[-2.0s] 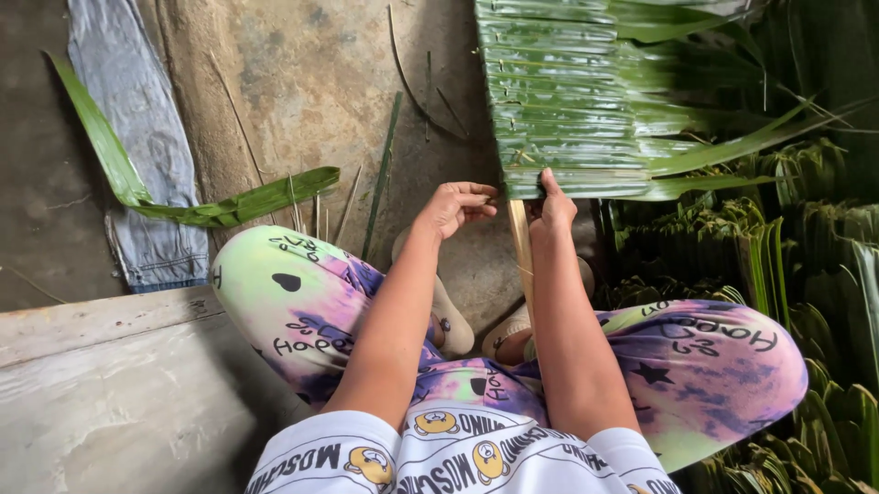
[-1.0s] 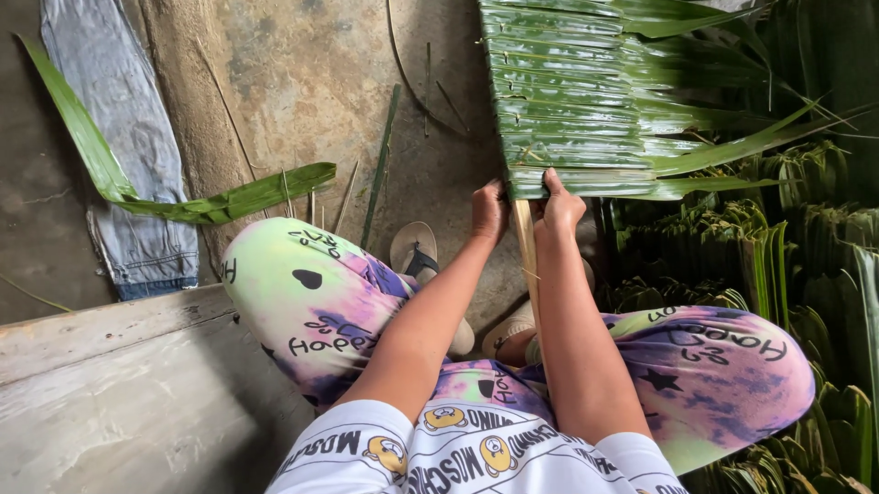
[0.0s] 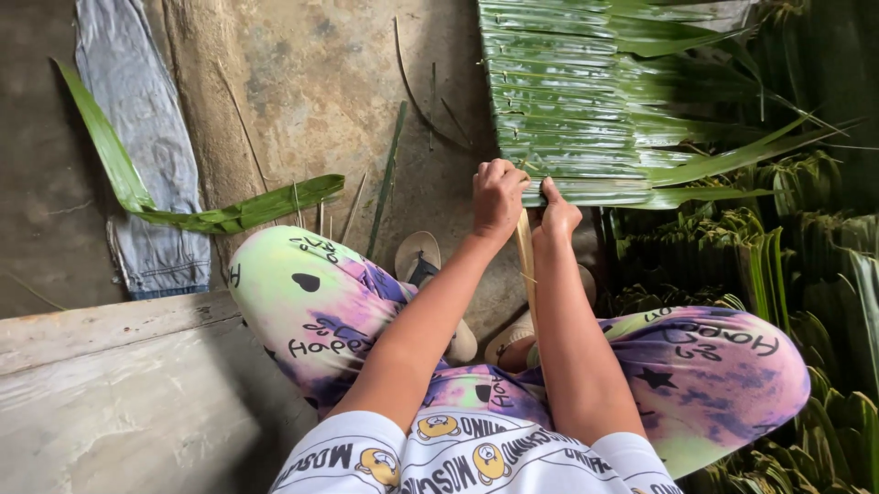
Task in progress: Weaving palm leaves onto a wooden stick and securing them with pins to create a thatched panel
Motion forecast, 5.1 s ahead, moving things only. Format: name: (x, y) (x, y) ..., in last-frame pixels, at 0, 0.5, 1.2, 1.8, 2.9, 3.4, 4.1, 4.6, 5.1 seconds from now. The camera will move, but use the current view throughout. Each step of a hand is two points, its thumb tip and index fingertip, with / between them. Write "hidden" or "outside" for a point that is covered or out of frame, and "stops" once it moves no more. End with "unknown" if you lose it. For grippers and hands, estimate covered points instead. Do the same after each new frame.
thatched palm panel on wooden stick: (560, 102) (559, 94) (567, 94) (588, 67) stops
thin stitching strip: (525, 170) (543, 223) (556, 243) (676, 129) stops
long broad palm leaf: hidden hidden hidden hidden outside outside (694, 228) (611, 222) (457, 213)
left hand: (529, 181)/(527, 179) (581, 280)/(584, 278) (622, 347)/(639, 335) (705, 315)/(711, 275) (635, 191)/(645, 176) (573, 186)/(591, 168) (607, 191)/(634, 167) (603, 227)/(632, 212) (519, 215)/(528, 192)
right hand: (545, 178)/(547, 194) (553, 184)/(557, 201) (554, 170)/(556, 186) (728, 184)/(751, 171) outside unknown

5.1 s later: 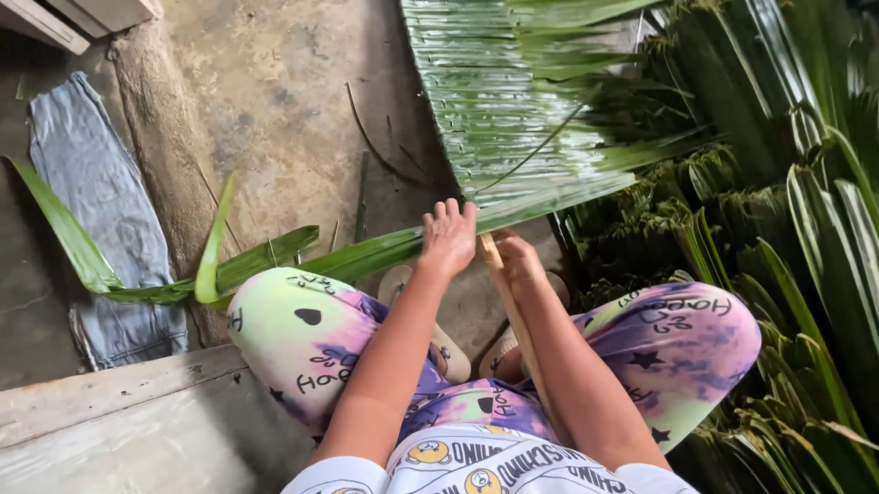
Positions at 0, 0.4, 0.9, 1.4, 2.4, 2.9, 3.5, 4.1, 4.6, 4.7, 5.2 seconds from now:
thatched palm panel on wooden stick: (488, 96) (488, 96) (488, 96) (488, 96) (488, 96) (488, 96) (488, 96) (488, 96) (495, 128) (491, 128) (473, 124)
long broad palm leaf: (412, 242) (397, 247) (390, 250) (388, 250) (383, 255) (381, 257) (381, 256) (380, 265) (394, 278) (391, 276) (406, 271)
left hand: (465, 233)/(470, 212) (482, 243)/(462, 217) (463, 217)/(461, 218) (470, 223)/(462, 219) (464, 227)/(463, 221) (464, 225)/(463, 218) (466, 224)/(447, 209) (468, 234)/(436, 229) (477, 224)/(455, 231) (478, 220)/(463, 226) (474, 222)/(462, 223)
right hand: (495, 243)/(492, 229) (504, 216)/(509, 230) (498, 219)/(502, 229) (490, 221)/(495, 229) (488, 221)/(490, 232) (489, 218)/(493, 228) (489, 217)/(494, 227) (487, 219)/(492, 230) (486, 218)/(491, 229) (486, 218)/(491, 230) (496, 220)/(499, 244)

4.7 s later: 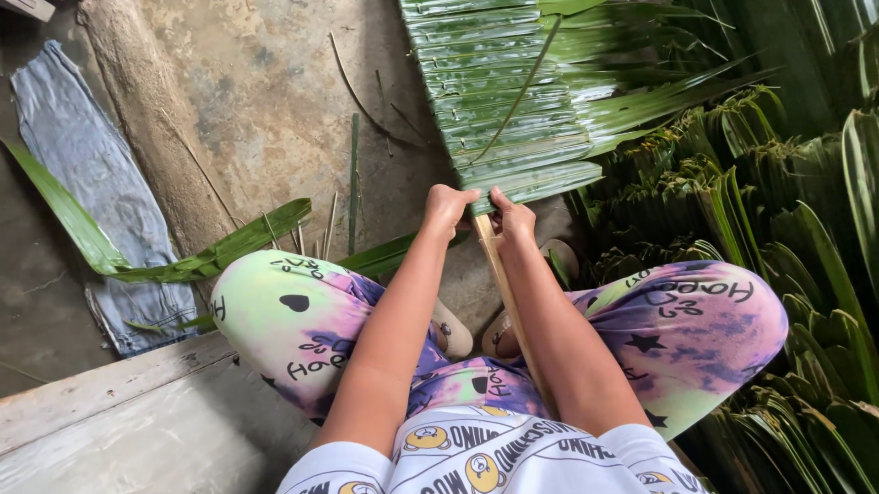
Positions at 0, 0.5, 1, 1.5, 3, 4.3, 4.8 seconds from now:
thatched palm panel on wooden stick: (492, 91) (469, 87) (454, 87) (459, 87) (467, 95) stops
long broad palm leaf: (391, 254) (408, 247) (672, 127) (658, 159) (629, 167) (635, 137) (638, 138)
left hand: (483, 193)/(467, 198) (479, 193)/(467, 193) (486, 199)/(470, 196) (482, 197)/(467, 194) (444, 190)/(453, 207) (461, 179)/(454, 183) (462, 182)/(453, 181)
right hand: (492, 189)/(498, 201) (502, 193)/(505, 219) (521, 187)/(547, 180) (525, 166)/(542, 195) (522, 161)/(517, 187) (533, 156)/(520, 180) (512, 150)/(514, 172)

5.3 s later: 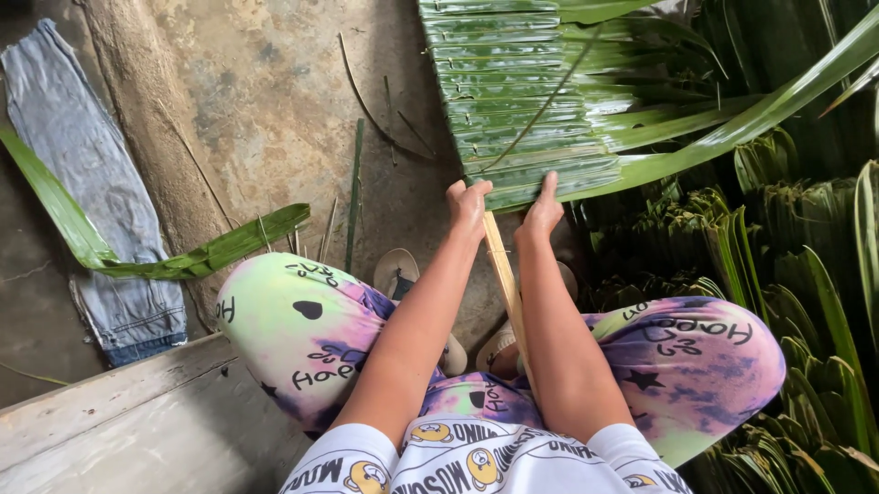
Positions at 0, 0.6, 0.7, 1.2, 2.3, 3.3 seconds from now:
thatched palm panel on wooden stick: (508, 96) (513, 70) (528, 93) (510, 88) (511, 84) (524, 82)
thin stitching strip: (549, 99) (542, 96) (504, 129) (506, 140) (489, 171) (501, 163)
long broad palm leaf: (673, 162) (665, 159) (669, 158) (664, 163) (682, 152) (787, 219)
left hand: (487, 185)/(480, 183) (523, 112)/(546, 96) (516, 69)/(534, 53) (489, 128)/(489, 131) (489, 176)/(486, 174) (451, 183)/(452, 177)
right hand: (548, 168)/(539, 192) (497, 173)/(506, 181) (496, 174)/(503, 178) (497, 172)/(507, 184) (503, 171)/(509, 184) outside

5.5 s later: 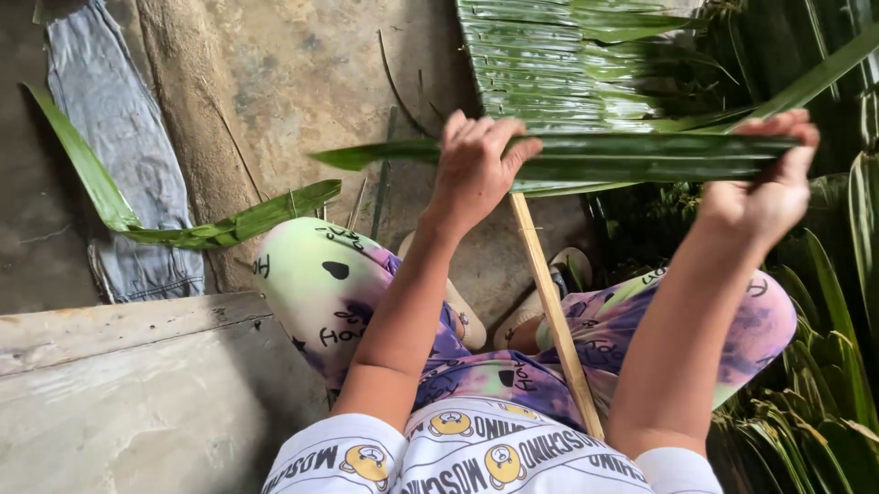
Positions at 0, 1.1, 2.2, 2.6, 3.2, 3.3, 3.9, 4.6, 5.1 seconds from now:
narrow dark palm leaf: (591, 156) (487, 219) (500, 215) (522, 210) (572, 173) (585, 174) (581, 211) (576, 225) (580, 214)
left hand: (534, 145)/(521, 125) (505, 210)/(501, 207) (503, 205)/(475, 195) (502, 203)/(491, 206) (515, 200)/(502, 203) (515, 200)/(503, 202) (505, 200)/(505, 210) (501, 204)/(498, 208) (509, 193)/(487, 189)
right hand: (817, 138)/(811, 129) (534, 201)/(543, 211) (531, 199)/(538, 206) (531, 203)/(536, 211) (534, 192)/(546, 199) (536, 190)/(548, 197) (558, 202)/(559, 217) (549, 216)/(551, 229) (551, 210)/(553, 222)

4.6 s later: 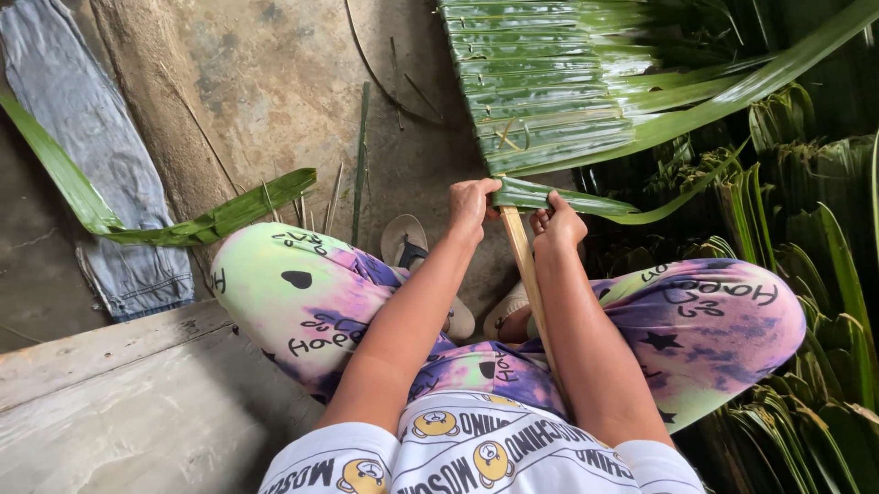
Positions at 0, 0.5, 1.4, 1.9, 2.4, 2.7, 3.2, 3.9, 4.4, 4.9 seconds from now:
narrow dark palm leaf: (580, 202) (584, 191) (580, 183) (579, 194) (575, 195) (577, 189) (582, 176) (569, 180) (574, 200) (571, 190)
left hand: (497, 184)/(496, 188) (504, 174)/(481, 171) (493, 187)/(493, 201) (490, 186)/(490, 197) (488, 184)/(485, 195) (495, 179)/(480, 176) (518, 159)/(503, 146) (492, 194)/(485, 195) (482, 182)/(485, 189) (477, 190)/(481, 189)
right hand: (551, 193)/(554, 206) (553, 186)/(555, 198) (552, 179)/(553, 190) (550, 186)/(551, 198) (548, 185)/(550, 197) (549, 182)/(550, 193) (550, 175)/(549, 189) (544, 178)/(543, 189) stops

